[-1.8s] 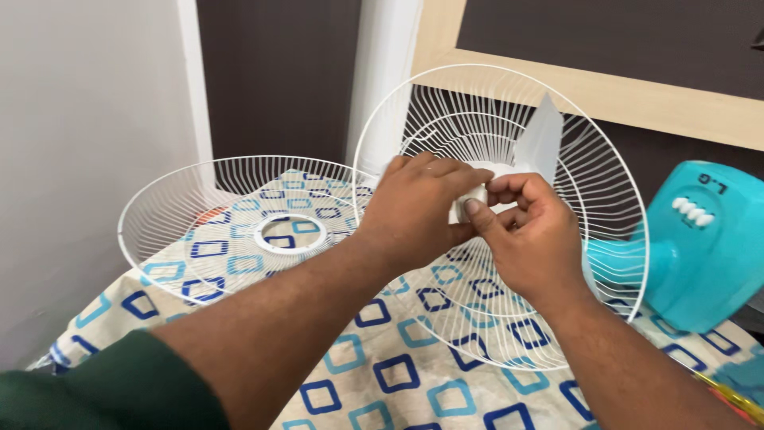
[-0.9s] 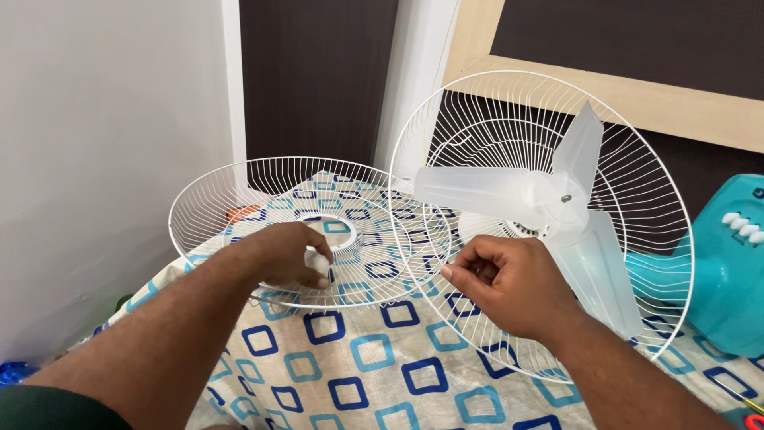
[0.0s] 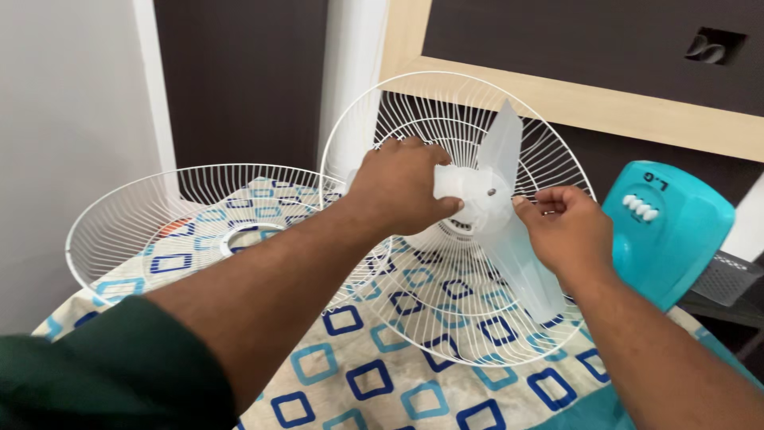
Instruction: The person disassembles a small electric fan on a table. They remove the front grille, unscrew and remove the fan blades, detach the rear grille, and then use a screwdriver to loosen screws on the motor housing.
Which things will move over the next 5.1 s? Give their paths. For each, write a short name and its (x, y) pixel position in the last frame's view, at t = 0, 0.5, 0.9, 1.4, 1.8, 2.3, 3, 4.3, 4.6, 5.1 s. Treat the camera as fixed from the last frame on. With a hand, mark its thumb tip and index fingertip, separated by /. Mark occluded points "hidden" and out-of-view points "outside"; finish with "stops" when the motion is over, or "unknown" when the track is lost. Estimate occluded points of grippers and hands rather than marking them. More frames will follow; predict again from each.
white blade cap knob: (233, 289) (233, 289) (233, 289) (233, 289) (233, 289) (233, 289) (233, 289) (243, 282) (212, 282) (167, 284)
translucent three-blade fan propeller: (482, 197) (485, 197) (489, 197) (508, 177) (477, 212) (384, 252) (32, 301) (232, 236) (228, 238) (233, 226)
white rear wire grille: (460, 223) (460, 223) (460, 223) (468, 215) (466, 205) stops
left hand: (458, 208)/(443, 163) (474, 218)/(444, 184) (436, 143)/(406, 100) (389, 124)/(347, 124) (380, 144)/(353, 148) (335, 227)/(320, 249) outside/(7, 281) (254, 287)/(258, 263) (228, 273)/(216, 257) (256, 181)/(245, 166)
right hand: (515, 204)/(534, 205) (496, 189)/(497, 203) (499, 189)/(502, 199) (526, 174)/(530, 186) (495, 204)/(512, 216) (420, 219)/(438, 225) (286, 274)/(294, 295) (275, 253)/(289, 223) (263, 241)/(267, 246) (261, 234)/(265, 240)

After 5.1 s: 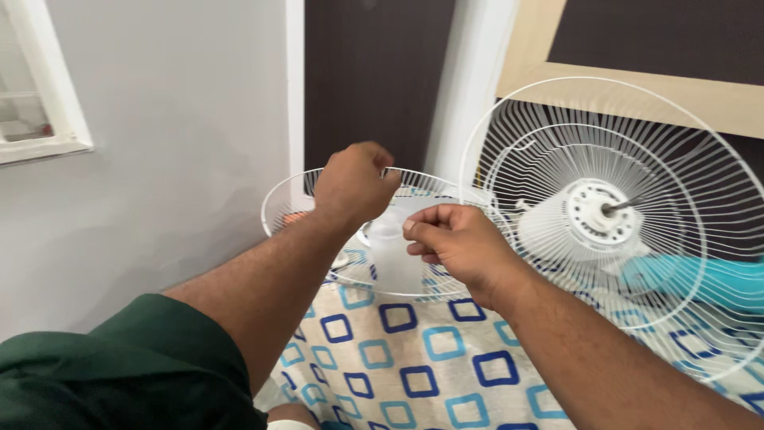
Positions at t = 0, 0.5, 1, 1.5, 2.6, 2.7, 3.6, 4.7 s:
left hand: (399, 176)/(388, 163) (540, 165)/(532, 148) (488, 136)/(481, 145) (471, 183)/(469, 151) (470, 163)/(470, 181) (469, 168)/(468, 185) (470, 192)/(477, 201) (465, 191)/(474, 199)
right hand: (406, 222)/(405, 229) (569, 231)/(571, 240) (586, 215)/(621, 222) (579, 205)/(624, 220) (598, 220)/(632, 205) (590, 214)/(626, 218) (583, 212)/(614, 215) (583, 210)/(616, 215)

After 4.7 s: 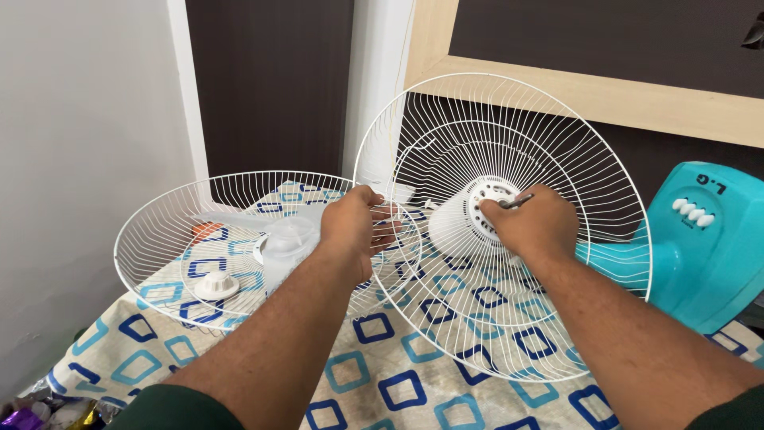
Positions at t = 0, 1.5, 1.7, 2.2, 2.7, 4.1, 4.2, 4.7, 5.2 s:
right hand: (485, 207)/(514, 210) (498, 232)/(498, 203) (502, 224)/(505, 188) (485, 218)/(507, 202) (483, 213)/(519, 202) (480, 212)/(515, 205) (485, 220)/(505, 203) (481, 210)/(514, 200) (499, 230)/(486, 186)

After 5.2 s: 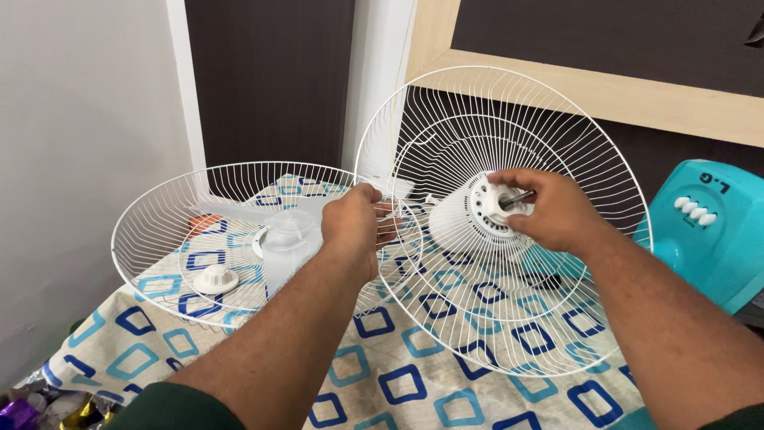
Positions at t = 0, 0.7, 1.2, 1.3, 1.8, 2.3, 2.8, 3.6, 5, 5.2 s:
white grille lock nut: (504, 203) (512, 207) (508, 202) (520, 194) (507, 205) (495, 229) (463, 238) (294, 188) (254, 264) (254, 264)
left hand: (372, 194)/(384, 201) (369, 196)/(380, 202) (371, 195)/(384, 201) (371, 195)/(383, 202) (371, 196)/(382, 202) (387, 188)/(341, 157) (462, 252)/(457, 236) (301, 204)/(291, 214) (367, 203)/(369, 207) (368, 203)/(373, 207)
right hand: (501, 226)/(489, 181) (492, 214)/(532, 169) (502, 226)/(511, 186) (509, 217)/(522, 179) (487, 223)/(502, 205) (506, 218)/(492, 220) (480, 233)/(472, 226) (479, 239)/(477, 229) (720, 253)/outside (733, 242)/outside

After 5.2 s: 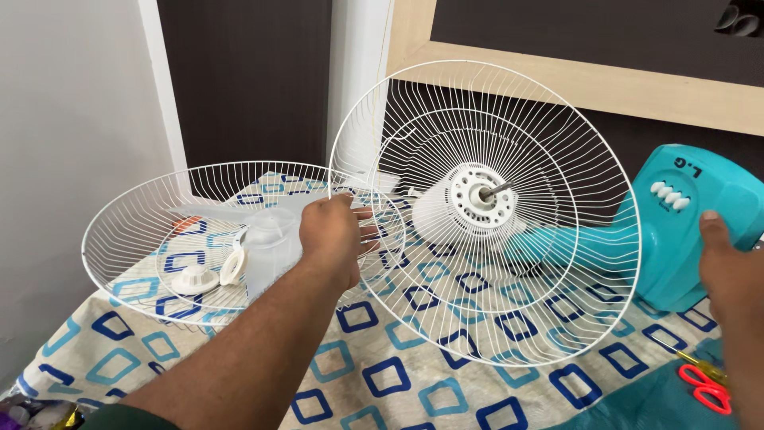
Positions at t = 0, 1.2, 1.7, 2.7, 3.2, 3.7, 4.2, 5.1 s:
white rear wire grille: (481, 196) (498, 177) (349, 126) (325, 160) (302, 168) (381, 163) (459, 144) (467, 152)
left hand: (346, 198)/(352, 202) (326, 197)/(343, 199) (202, 200)/(213, 202) (182, 221)/(195, 219) (165, 217)/(177, 218) (265, 200)/(281, 207) (304, 289)/(262, 263) (270, 263)/(240, 266)
right hand: (709, 220)/(747, 231) (677, 225)/(686, 226) (684, 237)/(696, 240) (691, 232)/(702, 235) (641, 209)/(664, 216) (484, 216)/(455, 228) (553, 219)/(538, 212) (565, 226)/(544, 220)

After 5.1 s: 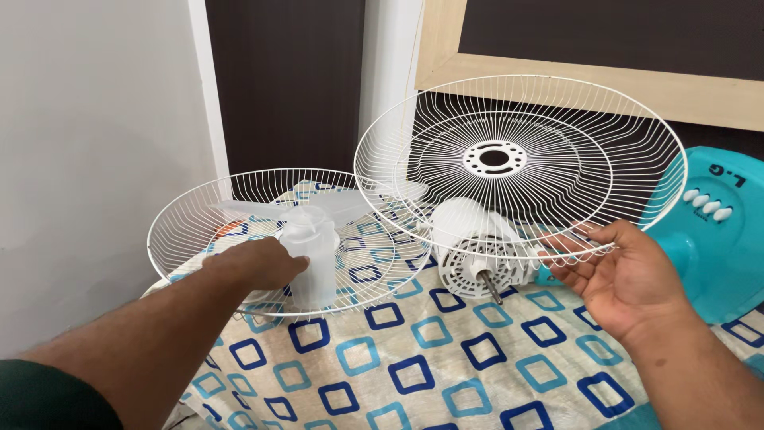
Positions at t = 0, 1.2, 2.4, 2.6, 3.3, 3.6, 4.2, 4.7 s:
white blade cap knob: hidden (227, 292) (283, 250) (292, 247) (118, 178) (150, 175) (277, 225) (278, 237)
translucent three-blade fan propeller: (309, 232) (309, 232) (304, 227) (313, 227) (64, 105) (121, 120) (281, 202) (285, 205)
white rear wire grille: (494, 158) (499, 157) (480, 150) (486, 153) (371, 160) (289, 197) (327, 214) (330, 212)
white grille lock nut: hidden (261, 255) hidden hidden (67, 120) (107, 120) (265, 186) hidden
left hand: (303, 263)/(276, 266) (269, 298)/(258, 261) (289, 238)/(295, 226) (300, 232)/(299, 232) (120, 148)/(94, 117) (154, 150)/(145, 123) (286, 210)/(288, 208) (292, 213)/(289, 217)
right hand: (595, 229)/(574, 224) (603, 231)/(579, 227) (591, 222)/(566, 219) (594, 224)/(568, 219) (459, 208)/(439, 217) (387, 219)/(370, 235) (405, 223)/(413, 236) (395, 238)/(432, 242)

